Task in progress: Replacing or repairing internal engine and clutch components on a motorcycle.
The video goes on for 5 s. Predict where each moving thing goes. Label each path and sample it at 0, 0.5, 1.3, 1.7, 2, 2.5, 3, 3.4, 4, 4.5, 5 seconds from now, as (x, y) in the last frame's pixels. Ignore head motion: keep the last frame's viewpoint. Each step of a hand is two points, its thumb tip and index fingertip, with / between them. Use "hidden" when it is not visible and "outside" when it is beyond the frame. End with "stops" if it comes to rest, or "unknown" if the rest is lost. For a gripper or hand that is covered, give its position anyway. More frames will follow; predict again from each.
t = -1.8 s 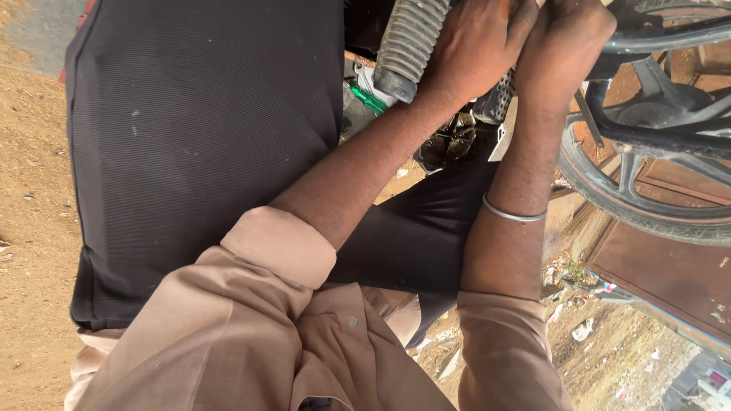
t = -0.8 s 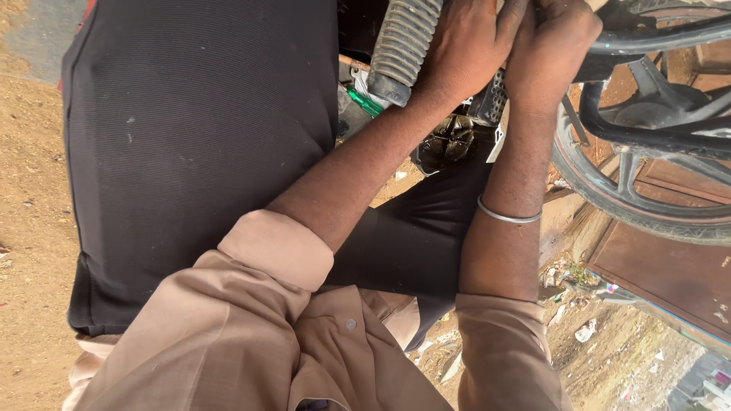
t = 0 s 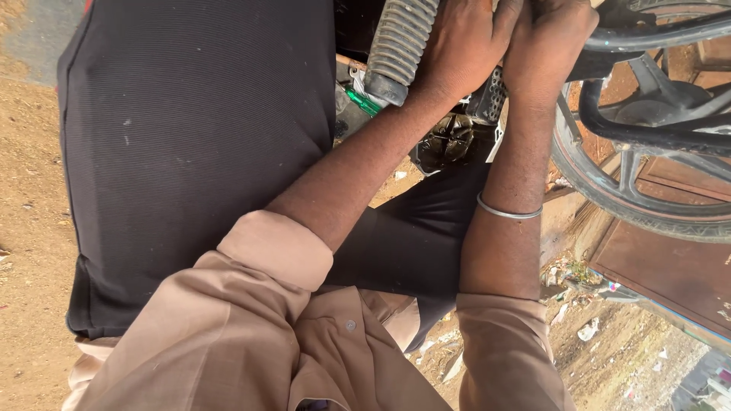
thin metal scraper blade: hidden hidden hidden hidden hidden (503, 5) (527, 12) outside outside hidden hidden
left hand: outside/(501, 7) outside/(504, 1) outside/(503, 5) (515, 2)/(497, 6) (511, 6)/(489, 18) (515, 7)/outside outside outside outside outside outside
right hand: outside outside outside outside (522, 1)/(526, 15) (514, 14)/(512, 4) (513, 33)/(511, 27) (527, 32)/(524, 25) (538, 17)/(534, 31) outside outside

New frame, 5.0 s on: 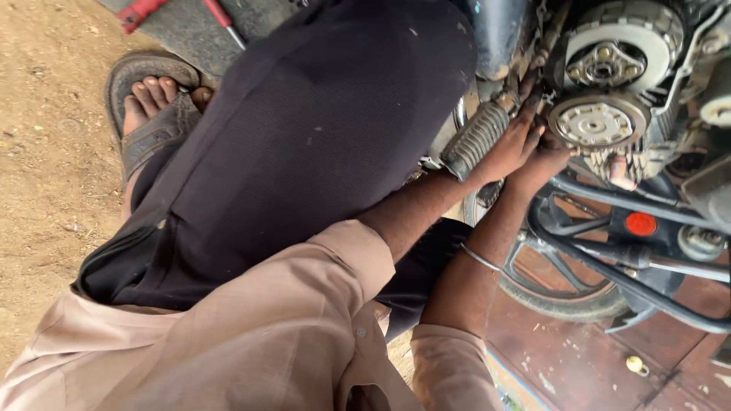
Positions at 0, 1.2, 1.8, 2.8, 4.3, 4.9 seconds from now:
left hand: (540, 129)/(535, 85) (545, 141)/(548, 94) (546, 130)/(538, 82) (542, 133)/(541, 89) (546, 136)/(545, 93) (540, 128)/(538, 82)
right hand: (535, 119)/(534, 114) (543, 136)/(543, 132) (544, 130)/(539, 133) (541, 121)/(540, 121) (548, 128)/(542, 131) (542, 130)/(539, 132)

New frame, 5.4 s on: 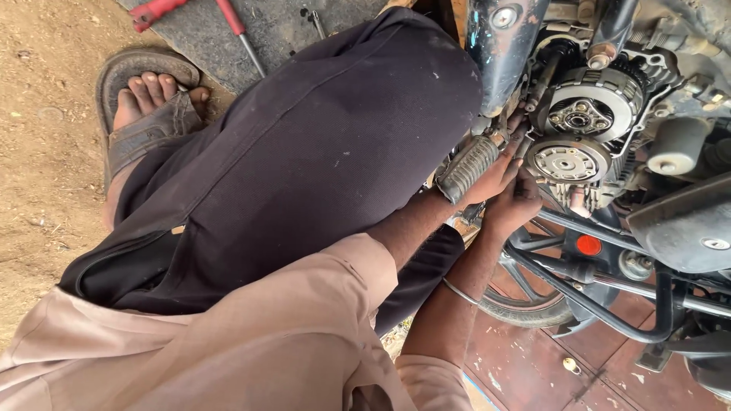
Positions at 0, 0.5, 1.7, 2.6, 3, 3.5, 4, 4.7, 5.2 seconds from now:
left hand: (518, 166)/(519, 126) (521, 161)/(520, 117) (518, 163)/(519, 123) (517, 164)/(518, 120) (521, 165)/(523, 122) (517, 164)/(526, 126) (515, 156)/(522, 118) (517, 152)/(525, 115) (520, 150)/(523, 112)

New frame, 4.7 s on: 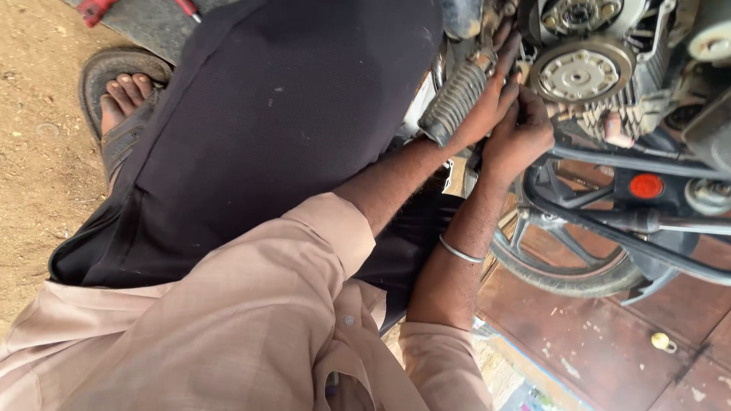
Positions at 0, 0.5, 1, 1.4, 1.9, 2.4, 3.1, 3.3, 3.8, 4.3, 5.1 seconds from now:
thin metal scraper blade: hidden hidden hidden hidden hidden hidden (519, 112) (528, 107) (531, 89) (527, 109) (522, 138)
left hand: (519, 80)/(515, 33) (521, 76)/(511, 29) (521, 76)/(516, 31) (521, 76)/(512, 31) (525, 81)/(520, 35) (517, 83)/(514, 40) (519, 87)/(516, 41) (518, 103)/(520, 56) (529, 105)/(520, 58) (537, 106)/(520, 53) (545, 108)/(524, 51)
right hand: (518, 99)/(520, 90) (520, 96)/(522, 87) (521, 88)/(522, 81) (518, 90)/(519, 82) (517, 92)/(519, 86) (516, 97)/(517, 89) (505, 132)/(518, 119) (511, 129)/(523, 114) (519, 119)/(524, 108) (518, 125)/(529, 111) (517, 150)/(527, 138)

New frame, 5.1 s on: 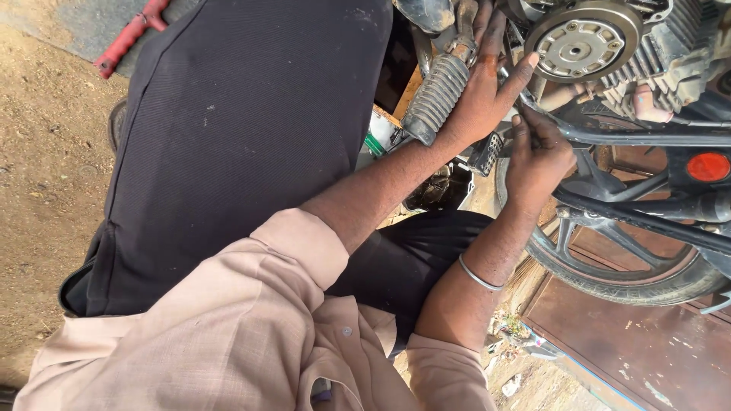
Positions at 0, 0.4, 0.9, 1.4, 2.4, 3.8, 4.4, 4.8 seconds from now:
left hand: (533, 65)/(500, 10) (532, 62)/(497, 9) (536, 60)/(503, 6) (534, 56)/(508, 7) (527, 67)/(508, 34) (517, 75)/(503, 23) (522, 75)/(503, 22) (526, 85)/(506, 27)
right hand: (514, 119)/(522, 104) (517, 118)/(524, 107) (518, 119)/(526, 112) (514, 114)/(520, 111) (522, 117)/(531, 108) (527, 123)/(532, 104) (522, 106)/(531, 93) (516, 117)/(523, 106)

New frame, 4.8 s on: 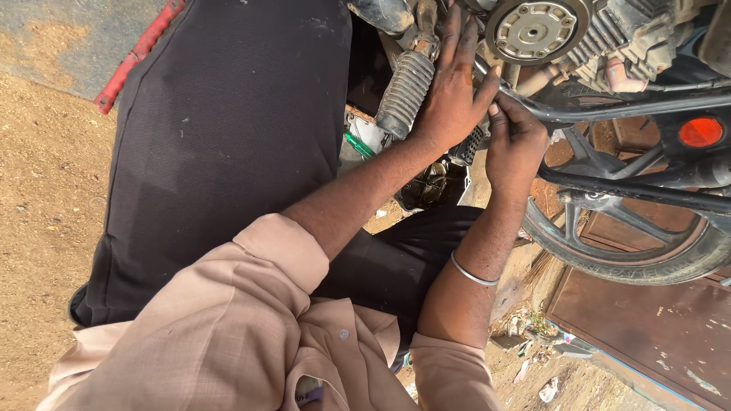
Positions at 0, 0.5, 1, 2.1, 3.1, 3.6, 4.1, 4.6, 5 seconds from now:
left hand: (499, 74)/(469, 21) (496, 68)/(467, 16) (499, 70)/(466, 17) (501, 73)/(474, 19) (508, 69)/(469, 19) (517, 64)/(475, 11) (521, 65)/(475, 14) (516, 65)/(469, 16) (520, 73)/(473, 13)
right hand: (492, 107)/(498, 95) (484, 102)/(493, 88) (481, 103)/(490, 86) (493, 101)/(501, 89) (494, 99)/(492, 92) (486, 112)/(489, 103) (485, 117)/(486, 106) (479, 118)/(479, 109) (480, 122)/(481, 110)

